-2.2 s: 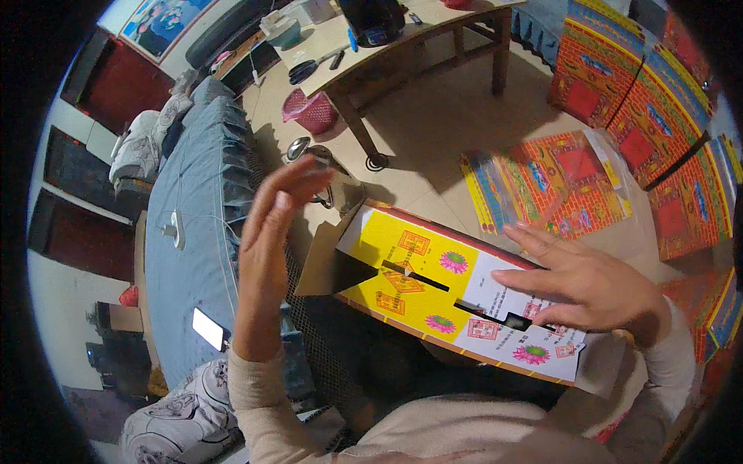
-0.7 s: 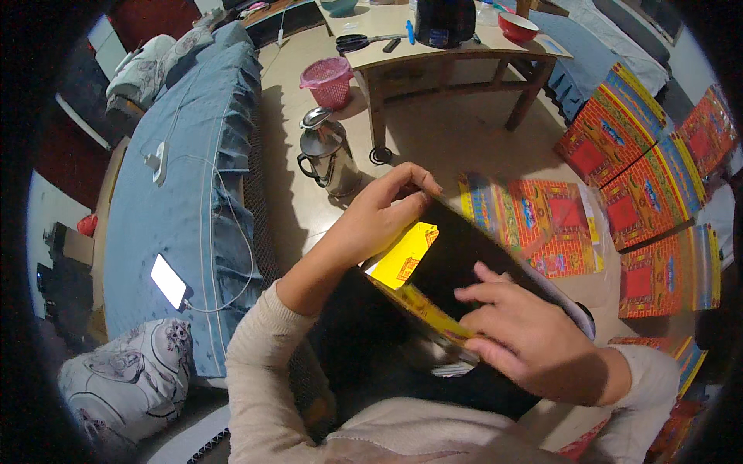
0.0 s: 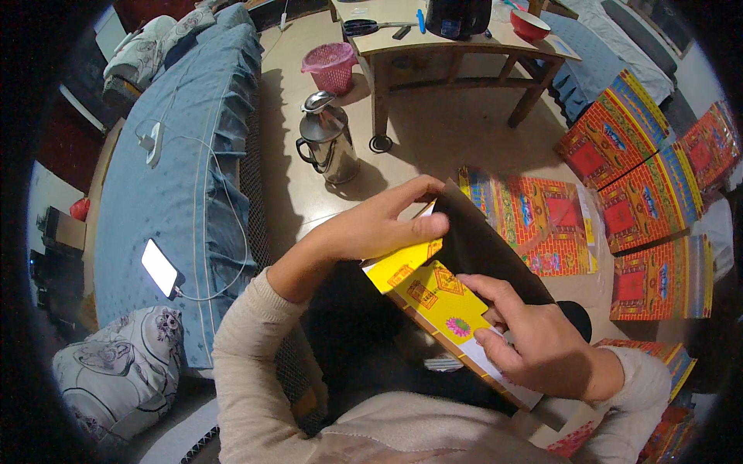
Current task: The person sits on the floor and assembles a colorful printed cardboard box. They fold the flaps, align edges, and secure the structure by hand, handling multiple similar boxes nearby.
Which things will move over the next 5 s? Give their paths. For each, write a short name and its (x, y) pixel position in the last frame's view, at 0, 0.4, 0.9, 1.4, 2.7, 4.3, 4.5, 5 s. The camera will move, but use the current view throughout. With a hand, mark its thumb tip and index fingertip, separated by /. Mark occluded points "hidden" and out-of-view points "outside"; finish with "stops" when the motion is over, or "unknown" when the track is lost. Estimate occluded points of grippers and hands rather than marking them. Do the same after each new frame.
colorful printed cardboard box: (464, 296) (461, 295) (464, 284) (457, 288) (483, 330) (460, 329) (468, 328) (465, 310)
left hand: (447, 222)/(447, 207) (438, 203)/(441, 199) (437, 200)/(415, 181) (411, 220)/(409, 208) (447, 372)/(465, 367) (423, 285)/(428, 260) (406, 278)/(390, 260) (358, 209)/(409, 164)
right hand: (486, 338)/(473, 286) (454, 380)/(417, 354) (433, 321)/(418, 264) (437, 314)/(436, 264) (540, 399)/(539, 383) (501, 406)/(515, 385) (527, 406)/(533, 406) (536, 389)/(547, 374)

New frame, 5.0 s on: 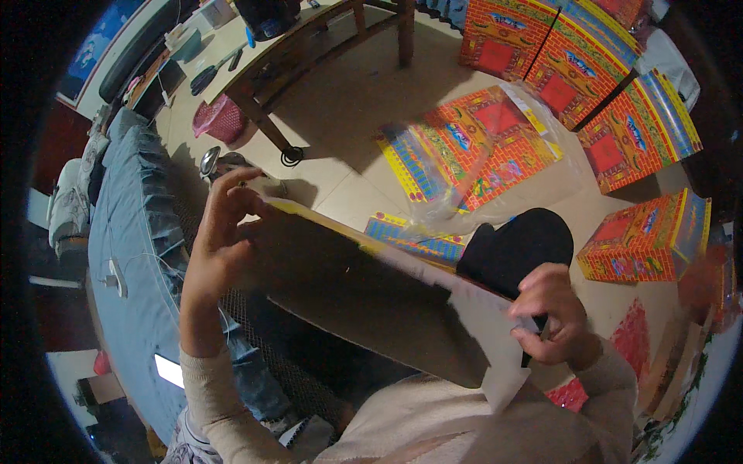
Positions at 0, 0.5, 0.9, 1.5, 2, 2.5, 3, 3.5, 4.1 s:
colorful printed cardboard box: (377, 296) (388, 301) (392, 297) (395, 296) (388, 291) (395, 297) (377, 293) (380, 293) (386, 295)
left hand: (248, 253)/(261, 190) (262, 248)/(284, 247) (284, 228)/(288, 237) (329, 227)/(311, 222) (334, 235)/(318, 228) (307, 313)/(316, 259) (308, 303)/(309, 263) (275, 317)/(297, 274) (303, 290)/(298, 285)
right hand: (521, 329)/(517, 314) (521, 336)/(488, 336) (517, 364)/(513, 348) (494, 348)/(495, 329) (498, 389)/(507, 365) (489, 347)/(488, 340) (476, 338)/(472, 331) stops

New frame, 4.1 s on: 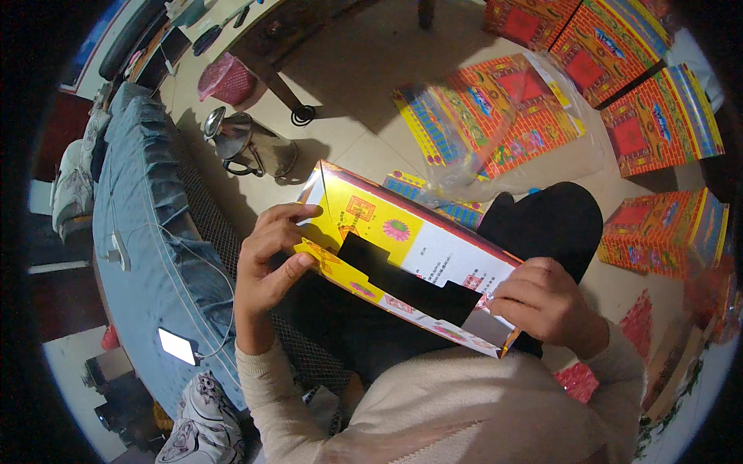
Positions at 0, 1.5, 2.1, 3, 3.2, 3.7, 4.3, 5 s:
colorful printed cardboard box: (409, 264) (397, 276) (393, 265) (395, 259) (397, 259) (401, 256) (409, 259) (395, 261)
left hand: (316, 257)/(311, 252) (288, 260)/(326, 218) (292, 250)/(330, 248) (275, 259)/(324, 245) (290, 254)/(323, 248) (323, 239)/(323, 243) (339, 245)/(341, 231) (352, 254)/(348, 244)
right hand: (505, 316)/(496, 305) (380, 266)/(346, 206) (383, 232)/(359, 207) (347, 204)/(359, 199) (343, 202)/(357, 197) (398, 191)/(378, 153) (434, 277)/(399, 233) (424, 274)/(395, 219)

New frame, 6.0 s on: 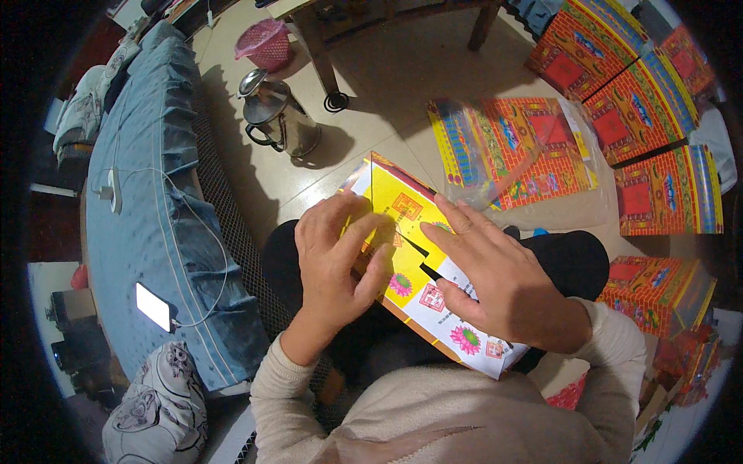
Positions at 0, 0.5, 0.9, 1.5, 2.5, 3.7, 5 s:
colorful printed cardboard box: (427, 269) (427, 270) (427, 272) (429, 272) (433, 278) (439, 280) (436, 273)
left hand: (377, 249)/(377, 222) (378, 243)/(372, 223) (371, 235)/(362, 213) (363, 232)/(363, 222) (340, 237)/(368, 221) (331, 235)/(360, 229) (386, 245)/(348, 145)
right hand: (446, 290)/(437, 228) (445, 289)/(434, 227) (440, 294)/(434, 220) (410, 237)/(387, 183) (412, 237)/(392, 206) (414, 251)/(395, 211) (434, 211)/(408, 154)

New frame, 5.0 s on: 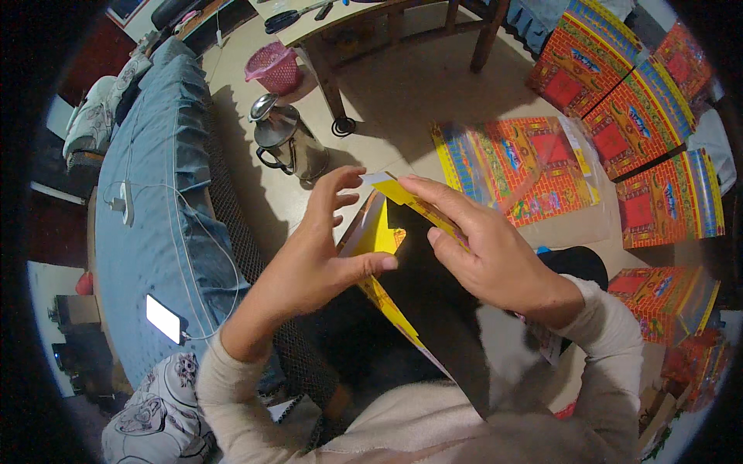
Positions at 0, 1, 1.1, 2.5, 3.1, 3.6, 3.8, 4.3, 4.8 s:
colorful printed cardboard box: (439, 290) (422, 276) (419, 277) (466, 319) (449, 312) (443, 313) (445, 313) (442, 301) (435, 309)
left hand: (393, 264)/(358, 172) (342, 201)/(356, 182) (329, 195)/(349, 180) (337, 269)/(365, 209) (342, 286)/(371, 211) (350, 304)/(367, 237) (367, 293)/(380, 250) (355, 253)/(374, 232) (367, 264)/(373, 245)
right hand: (436, 233)/(412, 181) (451, 229)/(420, 207) (449, 233)/(419, 216) (534, 401)/(532, 390) (510, 370)/(515, 349) (504, 375)/(508, 358) (503, 380)/(506, 360) (520, 361)/(516, 348) (410, 287)/(414, 240)

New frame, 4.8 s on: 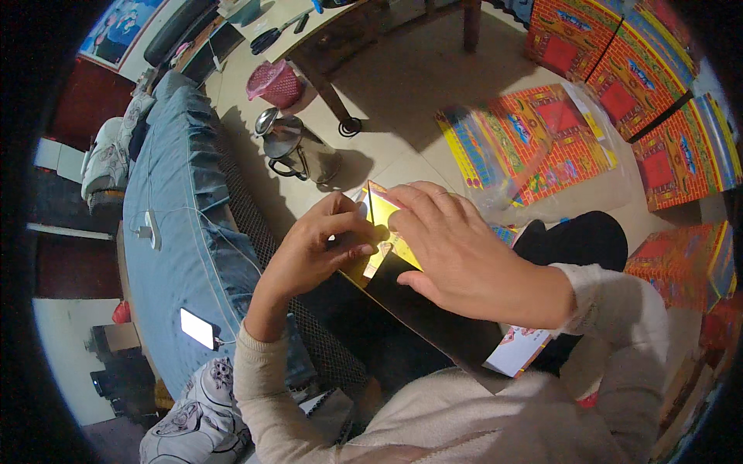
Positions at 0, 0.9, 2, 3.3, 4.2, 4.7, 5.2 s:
colorful printed cardboard box: (439, 290) (438, 285) (428, 277) (430, 282) (433, 277) (437, 279) (438, 282)
left hand: (371, 253)/(374, 235) (369, 251)/(374, 238) (347, 235)/(355, 226) (371, 259)/(366, 246) (376, 255)/(370, 244) (378, 252)/(372, 241) (399, 290)/(404, 270)
right hand: (411, 270)/(406, 224) (404, 254)/(398, 219) (448, 255)/(441, 227) (506, 353)/(499, 328) (516, 348)/(501, 335) (520, 347)/(507, 340) (520, 347)/(508, 338)

